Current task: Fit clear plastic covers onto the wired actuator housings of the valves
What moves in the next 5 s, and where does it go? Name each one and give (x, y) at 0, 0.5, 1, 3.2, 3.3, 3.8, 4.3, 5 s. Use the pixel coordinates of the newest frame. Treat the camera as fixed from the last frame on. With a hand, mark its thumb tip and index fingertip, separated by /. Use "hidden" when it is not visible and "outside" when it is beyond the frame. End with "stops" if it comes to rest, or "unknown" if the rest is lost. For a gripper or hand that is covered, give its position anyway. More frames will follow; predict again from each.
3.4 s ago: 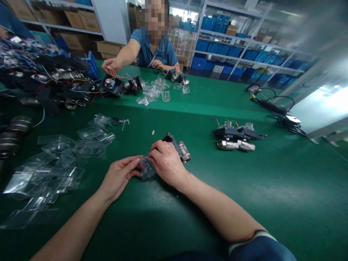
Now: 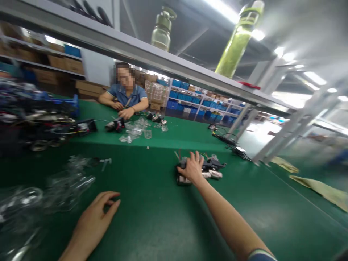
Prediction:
metal valve with black wired actuator housing: (184, 172) (183, 169) (176, 168) stops
metal valve with black wired actuator housing: hidden hidden hidden (116, 167) (125, 192) (134, 204) (153, 212) (152, 214)
left hand: (117, 201)/(117, 197) (113, 201)/(118, 197) (82, 190)/(84, 203) unknown
right hand: (177, 168)/(184, 162) (178, 159)/(188, 152) (146, 187)/(142, 179) (116, 154)/(112, 159) (127, 175)/(123, 183) (135, 204)/(133, 179) (157, 219)/(151, 183) (155, 220)/(147, 187)

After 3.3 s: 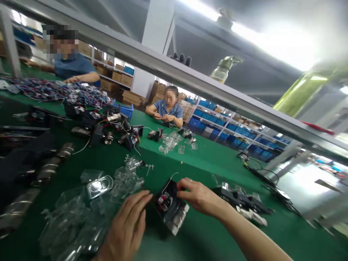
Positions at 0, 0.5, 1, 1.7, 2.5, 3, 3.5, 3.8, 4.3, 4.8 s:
metal valve with black wired actuator housing: (172, 207) (175, 223) (195, 242) (194, 245) (192, 246) (197, 225) (198, 213) stops
left hand: (143, 214)/(153, 198) (167, 230)/(173, 217) (195, 259)/(197, 226) (190, 254)/(191, 231) (182, 256)/outside (176, 229)/(169, 248) (169, 217)/(162, 233) (167, 218)/(168, 217) (163, 216)/(164, 225) (163, 216)/(163, 225)
right hand: (183, 192)/(178, 198) (186, 225)/(185, 197) (213, 255)/(203, 208) (214, 256)/(198, 211) (206, 258)/(196, 212) (205, 230)/(198, 208) (177, 227)/(170, 221) (170, 218)/(166, 223) (168, 217)/(167, 226) (169, 215)/(168, 224)

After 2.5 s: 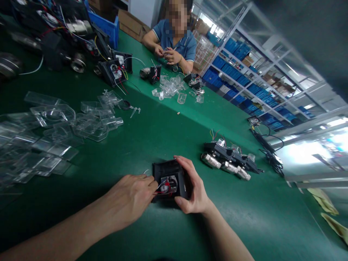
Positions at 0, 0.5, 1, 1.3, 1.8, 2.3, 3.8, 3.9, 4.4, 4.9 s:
metal valve with black wired actuator housing: (170, 183) (180, 169) (186, 161) stops
left hand: (154, 190)/(154, 195) (149, 171)/(140, 183) (146, 159)/(137, 171) (143, 160)/(145, 159) (140, 157)/(142, 164) (141, 157)/(141, 164) (143, 155)/(142, 161) (144, 152)/(141, 160) (144, 152)/(141, 159) (145, 150)/(137, 162)
right hand: (175, 200)/(176, 160) (183, 176)/(182, 157) (151, 169)/(145, 163) (149, 160)/(146, 163) (145, 159)/(145, 166) (147, 157)/(146, 165) (149, 156)/(146, 159) (149, 155)/(145, 158) stops

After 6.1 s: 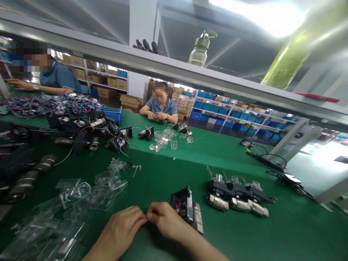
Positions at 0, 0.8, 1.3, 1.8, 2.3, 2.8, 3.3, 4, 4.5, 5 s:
left hand: (144, 216)/(143, 225) (145, 215)/(144, 220) (146, 210)/(143, 221) (146, 210)/(142, 216) (146, 208)/(142, 217) (143, 213)/(147, 212) (143, 208)/(139, 218) (144, 201)/(140, 218) (146, 211)/(148, 201) (146, 211)/(148, 215)
right hand: (149, 216)/(149, 221) (150, 211)/(148, 219) (151, 212)/(149, 219) (151, 210)/(147, 217) (151, 210)/(148, 217) (153, 207)/(150, 214) (151, 211)/(150, 215) (152, 208)/(149, 215) (152, 206)/(150, 213) (154, 210)/(149, 215)

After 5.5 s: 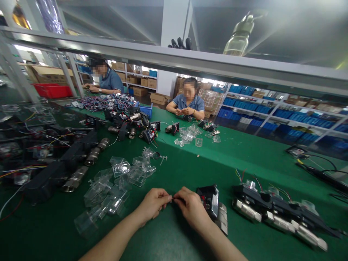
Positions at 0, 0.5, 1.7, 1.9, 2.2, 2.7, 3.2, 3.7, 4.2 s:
clear plastic cover: hidden hidden (152, 168) (153, 169) (161, 180) (161, 183) (163, 187) (166, 186) (163, 187)
left hand: (173, 195)/(170, 203) (174, 190)/(170, 200) (148, 176)/(156, 169) (155, 176)/(156, 169) (162, 171)/(156, 175) (167, 188)/(159, 170) (169, 196)/(164, 178) (166, 193)/(172, 182) (166, 194)/(166, 178)

